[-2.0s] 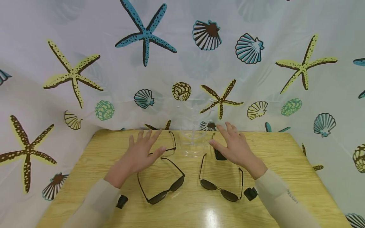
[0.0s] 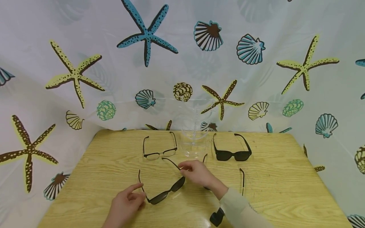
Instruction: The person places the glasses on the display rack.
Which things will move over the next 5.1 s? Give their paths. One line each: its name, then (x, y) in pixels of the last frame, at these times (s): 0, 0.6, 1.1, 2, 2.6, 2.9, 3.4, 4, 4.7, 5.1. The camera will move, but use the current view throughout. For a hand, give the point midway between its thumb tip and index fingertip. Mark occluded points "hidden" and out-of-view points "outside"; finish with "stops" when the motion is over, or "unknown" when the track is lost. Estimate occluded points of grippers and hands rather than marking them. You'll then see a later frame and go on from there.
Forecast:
narrow dark sunglasses: (169, 190) (169, 190) (168, 191) (178, 174) (186, 163) (190, 159) (192, 154) (193, 149) (193, 144) (193, 142)
left hand: (139, 181) (142, 183) (140, 182) (152, 157) (161, 146) (164, 142) (167, 138) (169, 135) (171, 132) (171, 131)
right hand: (170, 163) (170, 166) (170, 166) (184, 157) (192, 151) (194, 147) (196, 142) (196, 138) (195, 135) (195, 134)

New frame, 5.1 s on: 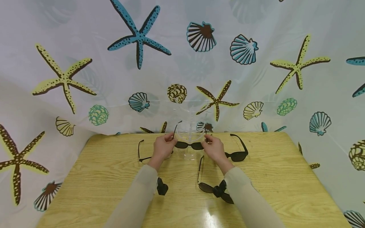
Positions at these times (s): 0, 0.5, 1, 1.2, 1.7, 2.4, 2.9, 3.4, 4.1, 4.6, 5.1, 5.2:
left hand: (167, 133) (167, 133) (167, 133) (167, 133) (168, 134) (168, 135) (167, 136) (167, 137) (180, 150) (191, 160) (192, 163) (192, 164)
right hand: (192, 136) (192, 135) (192, 134) (192, 134) (192, 134) (192, 136) (192, 135) (194, 134) (209, 141) (222, 159) (226, 174) (225, 177)

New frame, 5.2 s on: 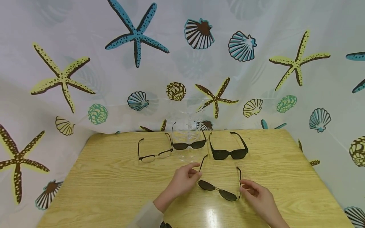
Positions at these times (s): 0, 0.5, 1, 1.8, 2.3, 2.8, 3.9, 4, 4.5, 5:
metal-frame aviator sunglasses: (217, 188) (217, 188) (217, 188) (217, 187) (205, 174) (198, 158) (191, 139) (191, 139) (191, 135) (190, 135)
left hand: (190, 163) (189, 167) (190, 169) (187, 170) (175, 161) (168, 150) (164, 134) (164, 133) (164, 131) (164, 130)
right hand: (224, 176) (222, 181) (221, 182) (221, 174) (210, 160) (202, 145) (195, 129) (195, 129) (194, 127) (193, 126)

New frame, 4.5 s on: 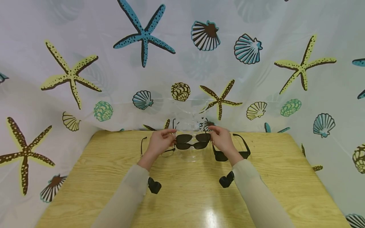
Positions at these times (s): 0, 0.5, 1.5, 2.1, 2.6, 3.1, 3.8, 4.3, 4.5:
left hand: (168, 131) (167, 129) (166, 130) (167, 129) (167, 129) (163, 129) (138, 144) (133, 148) (132, 148)
right hand: (197, 127) (196, 127) (196, 126) (196, 127) (196, 127) (199, 125) (187, 136) (172, 143) (169, 145)

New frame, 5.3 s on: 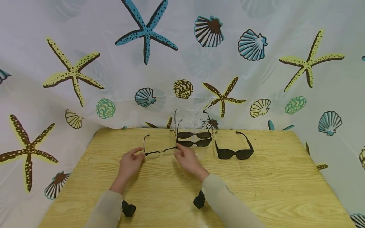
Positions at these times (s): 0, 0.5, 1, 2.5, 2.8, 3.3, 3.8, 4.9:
clear-lens half-rim eyeglasses: (162, 151) (160, 156) (160, 162) (161, 152) (164, 152) (174, 151) (185, 146) (194, 130)
left hand: (138, 146) (139, 149) (139, 154) (138, 143) (140, 142) (150, 139) (159, 134) (169, 124)
right hand: (167, 144) (165, 145) (165, 147) (169, 139) (172, 140) (182, 141) (192, 138) (198, 121)

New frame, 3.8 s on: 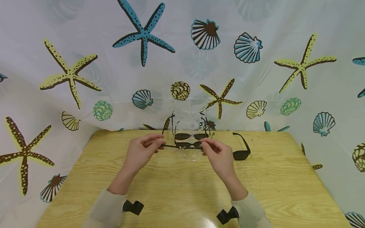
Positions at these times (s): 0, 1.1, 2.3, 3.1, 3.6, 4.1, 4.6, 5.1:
clear-lens half-rim eyeglasses: (182, 148) (191, 131) (193, 125) stops
left hand: (156, 136) (167, 125) (169, 120) (169, 120) (169, 120) (165, 124) (183, 142) (200, 147)
right hand: (190, 139) (195, 122) (196, 117) (195, 117) (195, 118) (202, 120) (217, 130) (231, 137)

